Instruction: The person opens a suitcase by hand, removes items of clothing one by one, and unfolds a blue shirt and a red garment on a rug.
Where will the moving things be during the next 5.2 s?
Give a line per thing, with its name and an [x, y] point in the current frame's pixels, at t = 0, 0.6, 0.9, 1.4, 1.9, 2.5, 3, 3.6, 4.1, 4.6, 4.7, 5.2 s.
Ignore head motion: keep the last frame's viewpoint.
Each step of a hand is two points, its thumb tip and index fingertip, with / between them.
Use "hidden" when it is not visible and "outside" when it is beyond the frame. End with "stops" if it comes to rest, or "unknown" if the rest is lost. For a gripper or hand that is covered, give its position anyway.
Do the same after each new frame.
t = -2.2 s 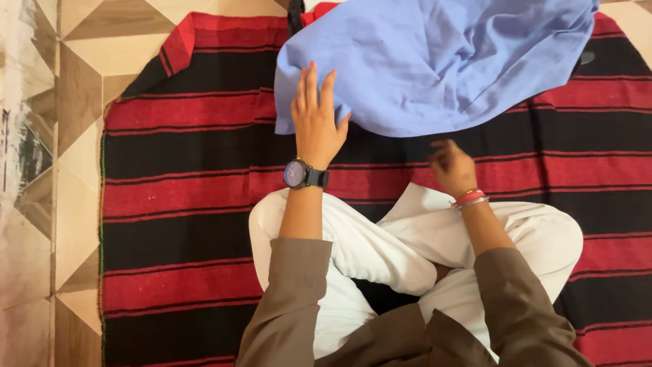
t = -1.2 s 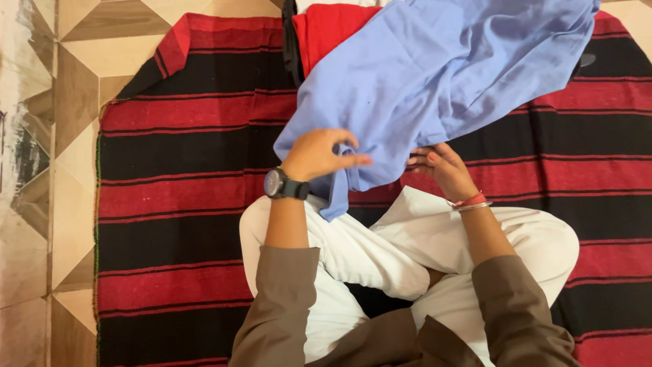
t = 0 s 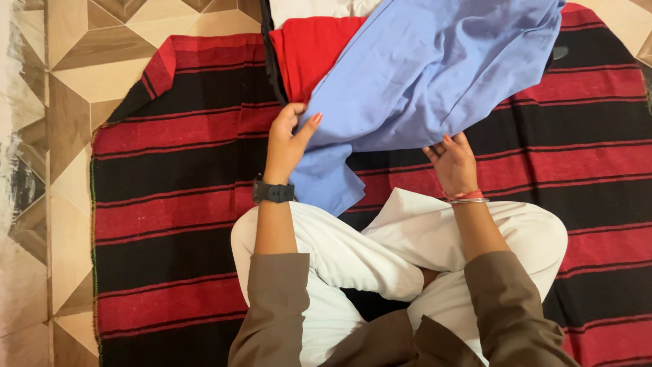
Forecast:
light blue drawstring trousers: [428, 84] [421, 93] [427, 94] [431, 97] [426, 107] [427, 109] [427, 109] [432, 100] [455, 101] [448, 98] [446, 97] [423, 109]
left hand: [318, 117]/[310, 111] [336, 123]/[330, 119] [347, 119]/[324, 118] [353, 135]/[338, 139] [354, 126]/[340, 119] [358, 123]/[349, 122] [358, 111]/[354, 105] [378, 110]/[361, 96] [409, 153]/[405, 148] [394, 135]/[385, 122] [391, 124]/[383, 110] [396, 146]/[392, 121]
right hand: [447, 138]/[442, 121] [442, 146]/[436, 134] [428, 152]/[427, 146] [446, 147]/[447, 138] [468, 148]/[472, 145] [469, 149]/[475, 146] [463, 128]/[509, 115] [385, 82]/[413, 57] [394, 79]/[433, 43] [419, 80]/[425, 68] [419, 88]/[423, 77] [414, 141]/[417, 129]

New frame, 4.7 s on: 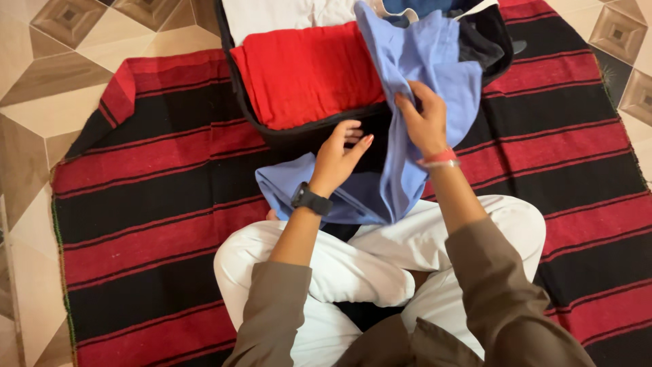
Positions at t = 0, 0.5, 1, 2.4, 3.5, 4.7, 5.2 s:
light blue drawstring trousers: [424, 107] [402, 121] [401, 127] [354, 108] [344, 105] [352, 123] [351, 118]
left hand: [371, 139]/[362, 124] [379, 158]/[373, 133] [376, 161]/[372, 157] [290, 110]/[263, 84] [375, 176]/[368, 177] [191, 165]/[201, 182] [256, 151]/[225, 140]
right hand: [396, 99]/[399, 87] [397, 152]/[398, 141] [394, 158]/[393, 149] [459, 77]/[461, 64] [400, 155]/[397, 154] [523, 131]/[511, 120] [495, 129]/[512, 121]

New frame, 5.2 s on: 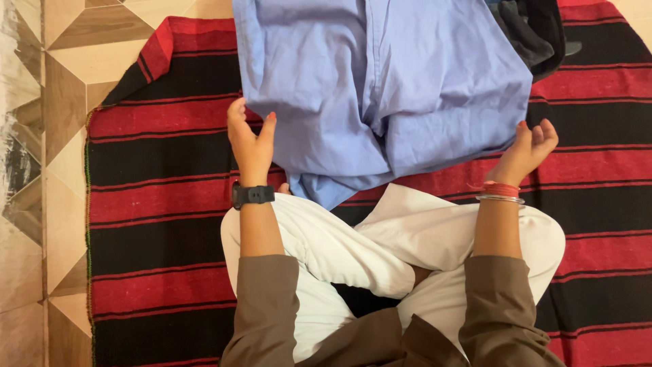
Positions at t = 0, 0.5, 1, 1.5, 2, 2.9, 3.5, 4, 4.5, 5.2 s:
light blue drawstring trousers: [375, 94] [372, 91] [368, 89] [382, 99] [385, 102] [386, 113] [396, 99] [391, 72] [385, 83] [391, 80]
left hand: [273, 115]/[244, 98] [299, 120]/[264, 108] [266, 95]/[261, 94] [205, 103]/[225, 112] [276, 69]/[248, 52] [279, 96]/[270, 87] [262, 26]/[237, 28] [292, 19]/outside [279, 100]/[248, 85] [286, 119]/[261, 101]
right hand: [525, 127]/[545, 120] [473, 118]/[507, 103] [495, 103]/[511, 90] [573, 129]/[567, 126] [487, 99]/[531, 79] [478, 112]/[499, 91] [563, 57]/[588, 27] [499, 29]/[520, 12] [468, 130]/[497, 115] [470, 122]/[471, 122]

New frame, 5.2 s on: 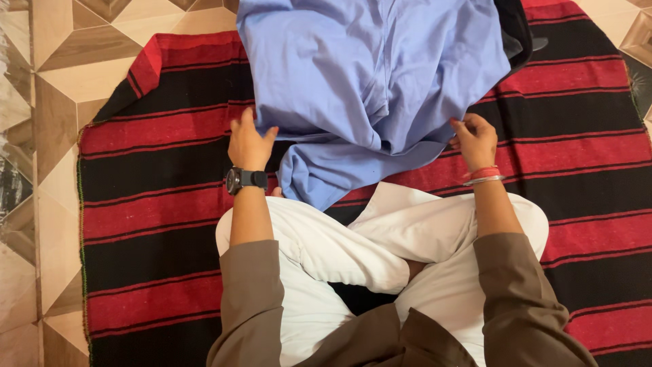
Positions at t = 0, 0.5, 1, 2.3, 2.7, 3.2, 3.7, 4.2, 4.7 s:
light blue drawstring trousers: [375, 87] [369, 87] [364, 35] [366, 43] [363, 48] [372, 54] [378, 73] [379, 77] [388, 64]
left hand: [277, 129]/[251, 114] [215, 71]/[216, 75] unknown
right hand: [453, 121]/[455, 121] [514, 89]/[516, 97] outside [437, 134]/[417, 127] [452, 123]/[444, 105] [492, 123]/[471, 107] [528, 112]/[513, 93] [527, 113]/[530, 104] [531, 102]/[563, 86]

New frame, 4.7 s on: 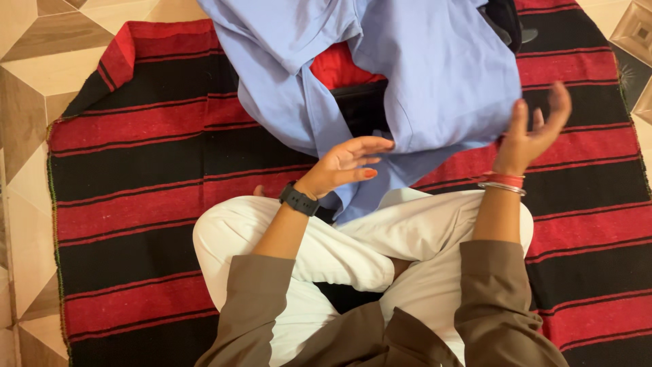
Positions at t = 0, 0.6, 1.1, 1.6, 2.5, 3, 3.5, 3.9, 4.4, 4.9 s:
light blue drawstring trousers: [372, 63] [368, 63] [364, 50] [363, 51] [365, 54] [357, 54] [359, 73] [357, 70] [356, 71] [344, 81]
left hand: [372, 175]/[386, 144] [382, 183]/[398, 151] [335, 126]/[330, 108] [302, 132]/[310, 134] [285, 103]/[271, 96] [306, 117]/[296, 118] [268, 106]/[240, 95] [272, 109]/[260, 111] [288, 109]/[280, 121] [195, 106]/[195, 110]
right hand: [518, 102]/[550, 86] [414, 154]/[413, 151] [442, 113]/[453, 102] [387, 151]/[387, 131] [389, 157]/[384, 144] [398, 150]/[393, 140] [357, 139]/[353, 125] [346, 110]/[346, 104] [327, 157]/[340, 90] [381, 111]/[386, 91]

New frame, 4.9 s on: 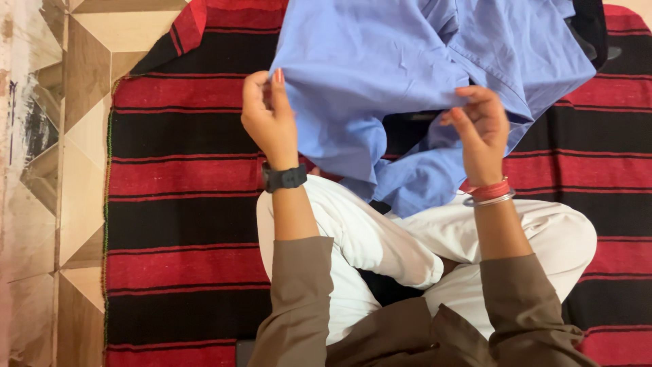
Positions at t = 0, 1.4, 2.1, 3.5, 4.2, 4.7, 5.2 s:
light blue drawstring trousers: [428, 73] [429, 62] [436, 59] [457, 49] [456, 59] [449, 58] [451, 71]
left hand: [276, 73]/[273, 78] [339, 111]/[295, 72] [356, 96]/[346, 100] [355, 96]/[362, 59] [446, 149]/[449, 126] [436, 200]/[460, 176] [438, 198]/[440, 189]
right hand: [456, 109]/[465, 91] [431, 107]/[444, 89] [386, 134]/[386, 117] [499, 120]/[529, 99] [466, 143]/[470, 115] [553, 111]/[538, 109] [616, 121]/[575, 108]

